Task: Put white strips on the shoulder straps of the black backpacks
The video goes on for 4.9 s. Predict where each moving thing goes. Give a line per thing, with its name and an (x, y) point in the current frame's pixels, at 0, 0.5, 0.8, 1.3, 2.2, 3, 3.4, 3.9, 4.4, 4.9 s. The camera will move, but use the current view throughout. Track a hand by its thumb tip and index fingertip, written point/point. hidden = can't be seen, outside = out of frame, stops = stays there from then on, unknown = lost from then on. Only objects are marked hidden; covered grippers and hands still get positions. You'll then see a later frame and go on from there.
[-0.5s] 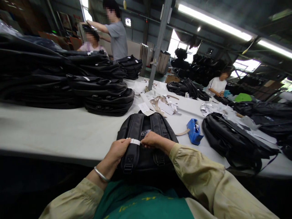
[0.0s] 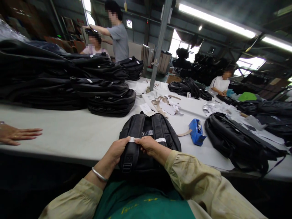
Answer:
black backpack: (149, 140) (149, 140) (149, 140) (149, 140) (149, 140) (151, 135) stops
white strip: (133, 140) (131, 139) (139, 132) stops
left hand: (132, 136)/(132, 141) (130, 134)/(131, 141) (130, 152)/(129, 149) (137, 158)/(134, 160) (132, 153)/(140, 149) (132, 156)/(126, 149) (132, 156)/(128, 151) (137, 153)/(132, 150) (129, 156)/(127, 154) (129, 155)/(127, 151)
right hand: (134, 139)/(140, 143) (135, 138)/(139, 143) (155, 133)/(155, 134) (165, 149)/(166, 143) (166, 151)/(164, 151) (165, 167)/(162, 162) (140, 156)/(139, 152) (140, 149)/(138, 145) (140, 156)/(137, 156) (142, 159)/(137, 152)

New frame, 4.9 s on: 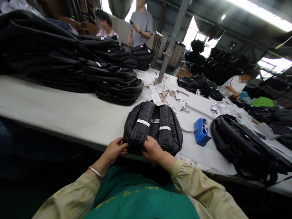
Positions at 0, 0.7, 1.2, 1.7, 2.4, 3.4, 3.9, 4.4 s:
black backpack: (153, 127) (154, 128) (154, 128) (154, 129) (153, 129) (148, 129) stops
left hand: (131, 144)/(129, 140) (133, 145)/(129, 144) (129, 135)/(133, 132) (128, 149)/(138, 143) (137, 150)/(143, 148) (122, 145)/(131, 144) (121, 152)/(130, 147) (140, 132)/(138, 128)
right hand: (143, 149)/(139, 142) (135, 141)/(136, 140) (135, 145)/(133, 143) (149, 165)/(144, 157) (176, 150)/(170, 145) (167, 148)/(164, 146) (173, 156)/(166, 149) (160, 136)/(162, 133)

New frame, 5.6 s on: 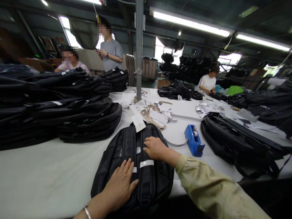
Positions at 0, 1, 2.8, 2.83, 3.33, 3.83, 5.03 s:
black backpack: (135, 165) (135, 165) (142, 162) (141, 162) (141, 161) (115, 118) (75, 103)
left hand: (136, 179)/(133, 163) (133, 180)/(134, 167) (104, 179)/(110, 184) (104, 179)/(110, 184) (105, 177)/(109, 170) (58, 106)/(61, 108) unknown
right hand: (143, 151)/(144, 148) (139, 118)/(140, 118) (163, 158)/(160, 161) (162, 159)/(160, 162) (164, 162)/(161, 157) (131, 104)/(133, 104) (108, 127)/(108, 123)

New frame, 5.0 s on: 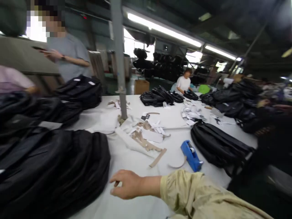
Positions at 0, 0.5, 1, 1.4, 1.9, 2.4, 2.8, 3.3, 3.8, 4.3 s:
black backpack: (221, 142) (233, 133) (228, 136) (232, 133) (191, 149) (161, 207) (155, 206) (152, 185) (149, 178) (149, 176)
right hand: (110, 193)/(107, 184) (231, 140)/(229, 137) (234, 139)/(236, 142) (240, 136)/(239, 136) (205, 163)/(200, 155) outside/(187, 208) (163, 159)/(162, 155) (149, 160)/(147, 158) (150, 158)/(149, 156) (148, 161)/(146, 159)

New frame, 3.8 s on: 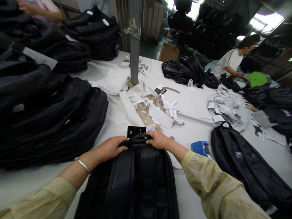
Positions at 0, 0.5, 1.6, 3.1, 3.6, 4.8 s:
black backpack: (130, 186) (129, 184) (130, 178) (129, 176) (129, 190) outside
left hand: (127, 147)/(129, 144) (131, 149)/(131, 145) (128, 144)/(122, 148) (121, 146)/(117, 151) (117, 144)/(117, 142) outside
right hand: (147, 142)/(147, 140) (143, 146)/(142, 142) (153, 145)/(157, 147) (152, 143)/(153, 142) (155, 156)/(153, 144) (168, 218)/(177, 195)

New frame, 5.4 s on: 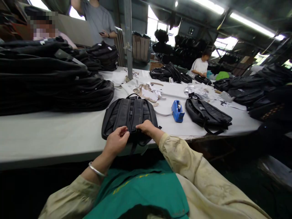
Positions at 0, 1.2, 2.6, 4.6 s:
left hand: (127, 132)/(126, 127) (149, 106)/(150, 112) (140, 88)/(145, 88) (114, 95)/(117, 92)
right hand: (135, 126)/(140, 127) (153, 118)/(152, 120) (143, 95)/(143, 97) (125, 123)/(124, 118)

